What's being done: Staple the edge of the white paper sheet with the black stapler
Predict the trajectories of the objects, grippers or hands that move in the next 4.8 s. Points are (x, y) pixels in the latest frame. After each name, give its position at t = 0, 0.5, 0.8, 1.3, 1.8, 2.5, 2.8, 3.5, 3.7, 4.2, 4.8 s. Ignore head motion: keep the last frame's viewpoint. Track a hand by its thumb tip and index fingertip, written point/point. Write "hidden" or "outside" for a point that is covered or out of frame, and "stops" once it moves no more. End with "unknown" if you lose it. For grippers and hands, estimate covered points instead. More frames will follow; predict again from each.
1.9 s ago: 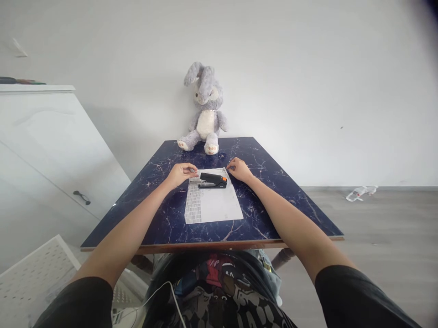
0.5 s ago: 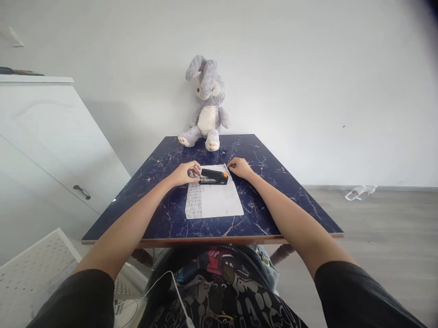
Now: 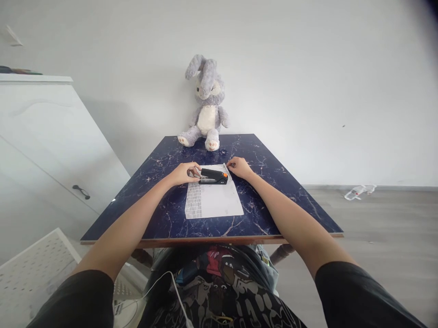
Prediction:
left hand: (200, 180)/(201, 172) (193, 183)/(195, 179) (193, 181)/(195, 179) (193, 166)/(193, 165) (195, 173)/(199, 173) (197, 177)/(199, 176) stops
right hand: (231, 166)/(226, 167) (218, 166)/(215, 166) (210, 181)/(209, 175) (211, 180)/(211, 177) stops

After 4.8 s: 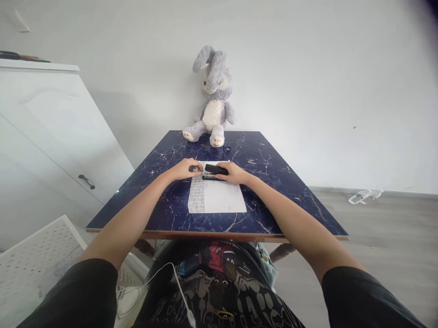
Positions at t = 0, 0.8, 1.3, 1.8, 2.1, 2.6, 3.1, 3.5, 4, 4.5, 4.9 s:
left hand: (202, 174)/(203, 172) (203, 174)/(202, 173) (202, 165)/(201, 166) (202, 166)/(202, 168) (201, 162)/(200, 164) (203, 173)/(203, 171) (202, 175)/(202, 172) (202, 175)/(203, 173) (193, 175)/(196, 174) (203, 171)/(206, 166) (206, 171)/(211, 165)

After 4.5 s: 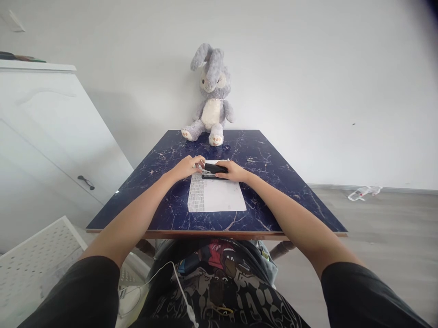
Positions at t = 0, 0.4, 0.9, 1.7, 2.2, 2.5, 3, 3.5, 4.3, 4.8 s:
black stapler: (216, 170) (216, 171) (215, 170) (258, 176) (238, 176) (222, 177) (194, 174) (198, 175) stops
white paper sheet: (216, 189) (216, 189) (216, 189) (242, 190) (225, 190) (207, 192) (178, 190) (185, 192) stops
left hand: (202, 170)/(205, 165) (205, 170)/(210, 164) (202, 166)/(203, 164) (206, 173)/(208, 173) (213, 180)/(219, 177) (198, 166)/(202, 162) (174, 160)/(175, 158) (184, 163)/(185, 158) (176, 163)/(174, 158) (177, 166)/(174, 165)
right hand: (215, 175)/(215, 172) (215, 175)/(215, 171) (214, 176)/(210, 167) (258, 185)/(257, 177) (233, 181)/(237, 175) (213, 180)/(219, 177) (181, 173)/(187, 172) (252, 161)/(247, 161) (183, 158)/(187, 158) (199, 184)/(199, 179)

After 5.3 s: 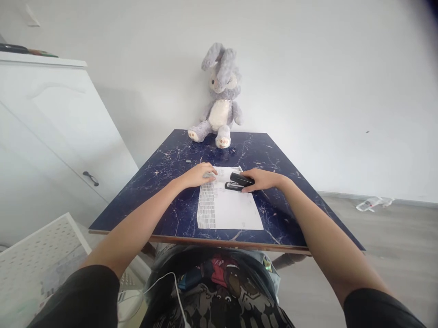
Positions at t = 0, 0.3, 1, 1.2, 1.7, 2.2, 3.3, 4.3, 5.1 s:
black stapler: (240, 182) (240, 182) (233, 176) (227, 180) (228, 180) (227, 179) (251, 170) (250, 173) (241, 171)
white paper sheet: (227, 200) (227, 200) (227, 200) (227, 200) (227, 200) (227, 200) (224, 201) (223, 204) (220, 206)
left hand: (215, 178)/(217, 175) (219, 191)/(226, 179) (219, 191)/(224, 172) (220, 191)/(226, 173) (221, 191)/(227, 178) (221, 191)/(228, 177) (218, 183)/(213, 184) (234, 198)/(243, 186) (234, 203)/(240, 182)
right hand: (242, 191)/(244, 185) (254, 186)/(248, 181) (230, 177)/(224, 169) (224, 183)/(218, 175) (227, 174)/(226, 178) (226, 185)/(227, 179) (250, 174)/(247, 170) (246, 180)/(243, 175) (232, 160)/(241, 174)

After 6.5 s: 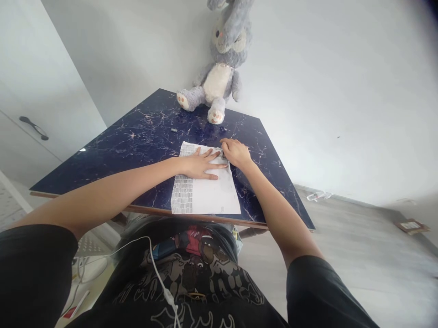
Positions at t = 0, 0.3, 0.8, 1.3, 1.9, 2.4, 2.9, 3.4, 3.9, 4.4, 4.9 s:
black stapler: (227, 152) (224, 155) (229, 153) (240, 154) (243, 152) (208, 157) (227, 160) (240, 162) (240, 162) (239, 161) (231, 159)
white paper sheet: (205, 184) (205, 184) (205, 184) (205, 184) (205, 184) (205, 184) (215, 181) (232, 182) stops
left hand: (218, 180)/(227, 166) (217, 180)/(226, 167) (218, 179)/(227, 165) (218, 179)/(224, 160) (217, 173)/(223, 160) (191, 139)/(194, 146) (174, 130)/(173, 126) (191, 138)/(193, 136) (231, 147)/(232, 141) (209, 148)/(209, 148) (190, 126)/(192, 129)
right hand: (225, 143)/(220, 145) (221, 149)/(220, 150) (226, 145)/(223, 148) (239, 143)/(238, 151) (240, 157)/(245, 155) (208, 162)/(214, 160) (226, 166)/(230, 163) (236, 167)/(242, 165) (235, 168)/(241, 165) (235, 166)/(236, 161) (223, 161)/(228, 158)

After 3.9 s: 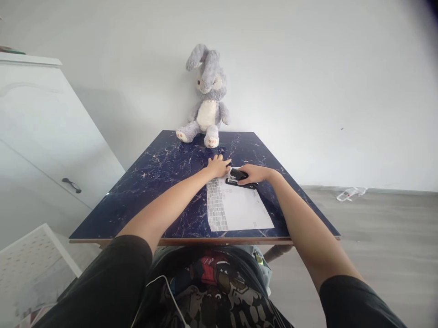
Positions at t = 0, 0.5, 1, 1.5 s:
black stapler: (240, 179) (239, 178) (231, 178) (190, 177)
white paper sheet: (237, 202) (237, 201) (234, 201) (187, 200)
left hand: (230, 166)/(231, 160) (209, 172)/(210, 171) (189, 157)/(192, 159) (174, 156)/(176, 160)
right hand: (237, 185)/(242, 181) (236, 184)/(237, 179) (224, 181)/(228, 178) (179, 178)/(182, 176)

